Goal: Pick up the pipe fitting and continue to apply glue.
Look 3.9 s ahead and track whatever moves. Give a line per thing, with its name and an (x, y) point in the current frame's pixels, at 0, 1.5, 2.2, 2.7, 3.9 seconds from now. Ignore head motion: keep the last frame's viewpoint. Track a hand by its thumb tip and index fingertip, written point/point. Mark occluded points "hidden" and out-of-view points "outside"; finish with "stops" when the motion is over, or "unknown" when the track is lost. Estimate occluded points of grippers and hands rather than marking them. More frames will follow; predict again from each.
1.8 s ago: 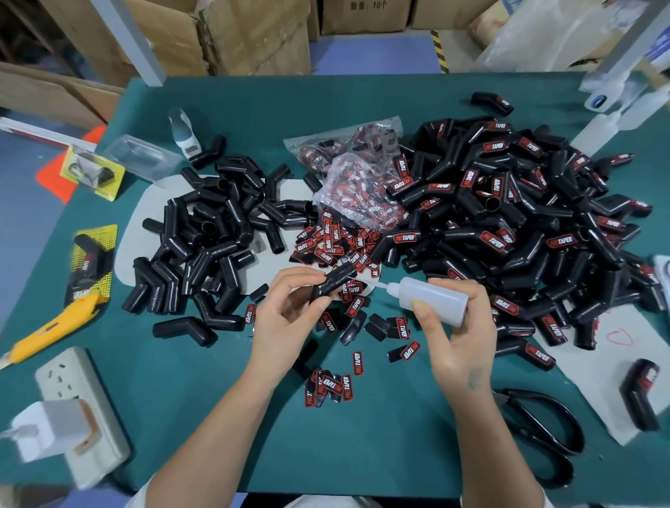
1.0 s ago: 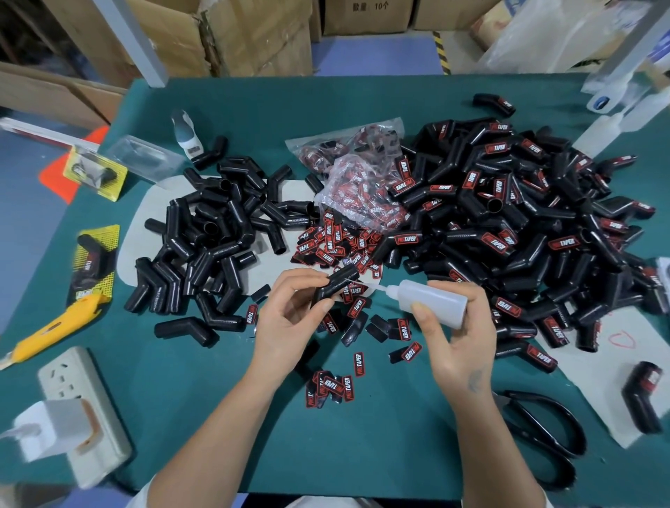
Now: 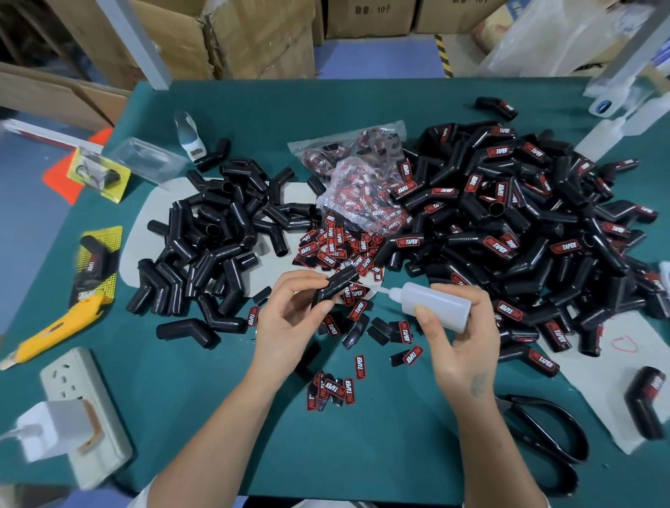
black angled pipe fitting: (335, 284) (336, 282) (334, 281) (335, 282) (318, 277)
left hand: (329, 298)/(326, 282) (324, 295)/(323, 281) (323, 290)/(320, 277) (323, 294)/(321, 279) (319, 289)/(312, 268)
right hand: (424, 305)/(440, 288) (426, 304)/(442, 287) (424, 306)/(440, 289) (417, 306)/(434, 289) (411, 301)/(436, 278)

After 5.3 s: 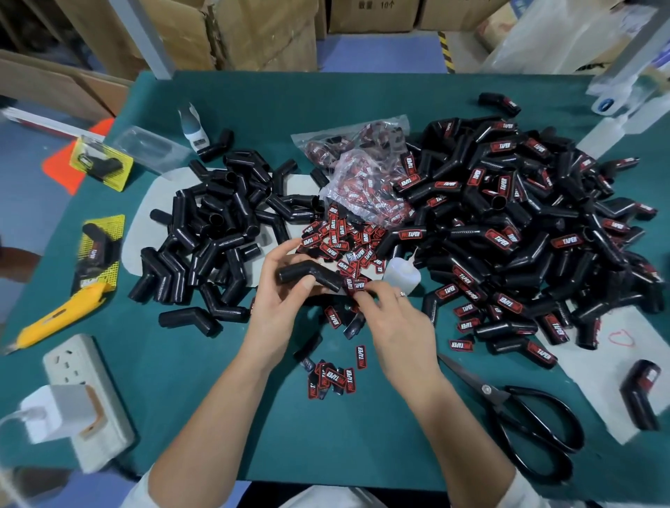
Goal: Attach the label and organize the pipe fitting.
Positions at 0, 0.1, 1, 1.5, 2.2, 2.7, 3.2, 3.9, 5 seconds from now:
black angled pipe fitting: (312, 272) (315, 273) (330, 285) stops
left hand: (310, 274)/(297, 242) (312, 276)/(298, 242) (331, 286)/(322, 250) (332, 302)/(334, 257) (333, 305)/(332, 261) (333, 304)/(331, 261) (335, 303)/(336, 256) (336, 305)/(332, 261) (337, 306)/(333, 262)
right hand: (395, 341)/(369, 305) (399, 345)/(374, 312) (353, 307)/(358, 311) (353, 306)/(356, 308) (351, 302)/(355, 306) stops

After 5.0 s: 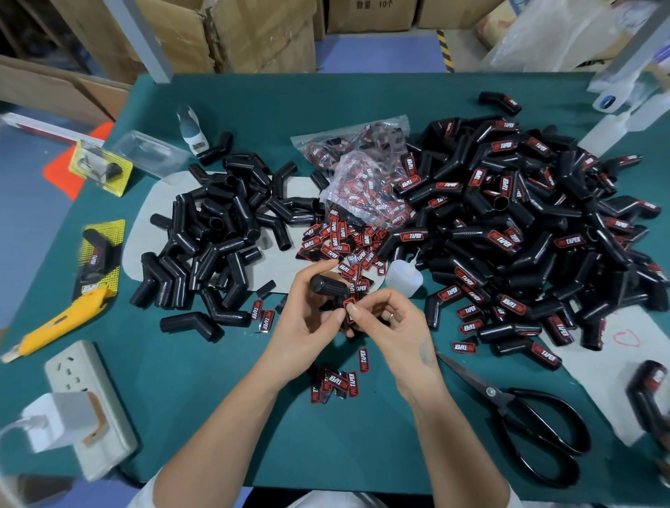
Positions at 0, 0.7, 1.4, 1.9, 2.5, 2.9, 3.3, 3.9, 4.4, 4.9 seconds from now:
red and black TAPER label: (350, 306) (346, 302) (343, 290) (350, 293) (351, 295) (350, 295) (348, 297) (349, 299) stops
left hand: (339, 309)/(334, 265) (336, 298)/(324, 254) (332, 293)/(322, 272) (338, 295)/(332, 276) (339, 295)/(331, 278) (340, 295)/(332, 278) (345, 299)/(338, 281) stops
right hand: (350, 307)/(356, 310) (365, 297)/(364, 299) (356, 302)/(349, 294) (356, 302)/(353, 298) (358, 303)/(354, 299) (358, 303)/(355, 299) (352, 305)/(350, 300) (349, 309)/(349, 304) stops

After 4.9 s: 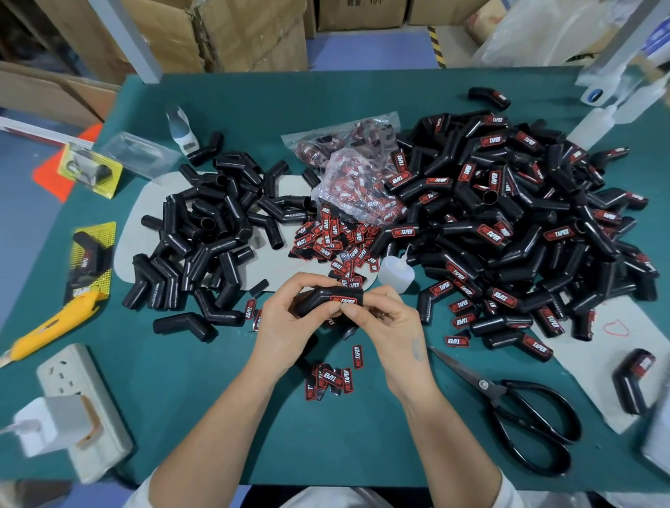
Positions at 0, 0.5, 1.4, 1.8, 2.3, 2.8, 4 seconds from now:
left hand: (338, 300)/(333, 281) (338, 305)/(335, 285) (338, 304)/(337, 290) (339, 303)/(336, 289) (336, 302)/(335, 288) (338, 303)/(337, 290) (336, 299)/(341, 292)
right hand: (343, 308)/(341, 298) (340, 307)/(341, 299) (347, 310)/(344, 300) (347, 310)/(344, 301) (344, 310)/(341, 298) (346, 306)/(343, 299) (358, 300)/(354, 319)

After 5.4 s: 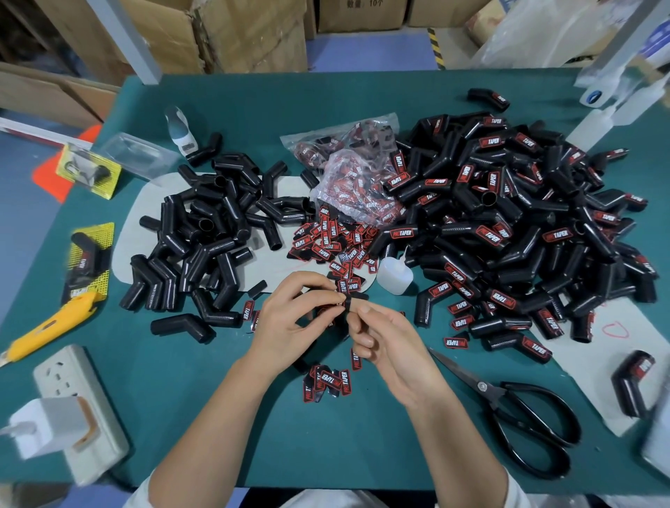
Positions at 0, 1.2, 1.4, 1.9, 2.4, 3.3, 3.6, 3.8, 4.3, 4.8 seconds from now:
red and black TAPER label: hidden (337, 307) (338, 307) (343, 303) (347, 301) (347, 297) (348, 300) stops
left hand: (337, 301)/(338, 296) (342, 308)/(346, 299) (342, 308)/(346, 298) (340, 303)/(345, 289) (336, 303)/(345, 286) (330, 295)/(342, 273) (335, 303)/(344, 277) (337, 302)/(346, 276) (332, 305)/(348, 278) (337, 300)/(341, 293)

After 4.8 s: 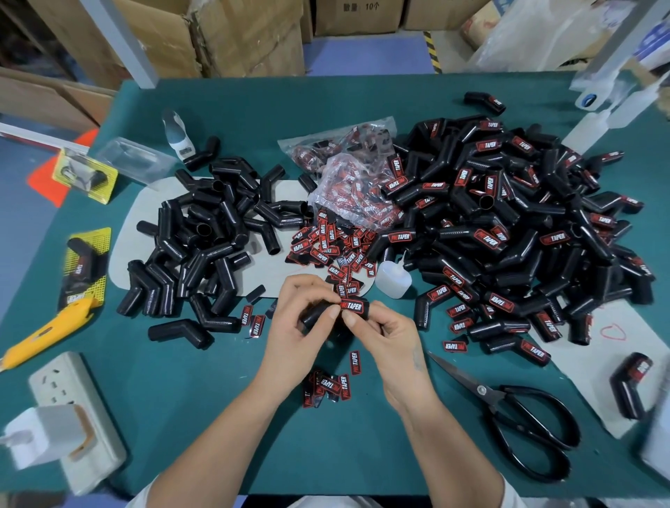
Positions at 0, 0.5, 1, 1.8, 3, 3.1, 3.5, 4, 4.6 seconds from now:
left hand: (336, 305)/(340, 297) (334, 303)/(338, 299) (336, 309)/(331, 285) (333, 308)/(325, 299) (336, 308)/(339, 296) (335, 309)/(337, 296) (332, 302)/(346, 287) (335, 306)/(328, 287) (334, 310)/(323, 295)
right hand: (346, 311)/(340, 311) (352, 312)/(335, 309) (342, 313)/(336, 306) (350, 313)/(337, 309) (351, 307)/(342, 319) (350, 308)/(341, 321) (359, 300)/(346, 322) (359, 301)/(348, 328) (341, 315)/(332, 312)

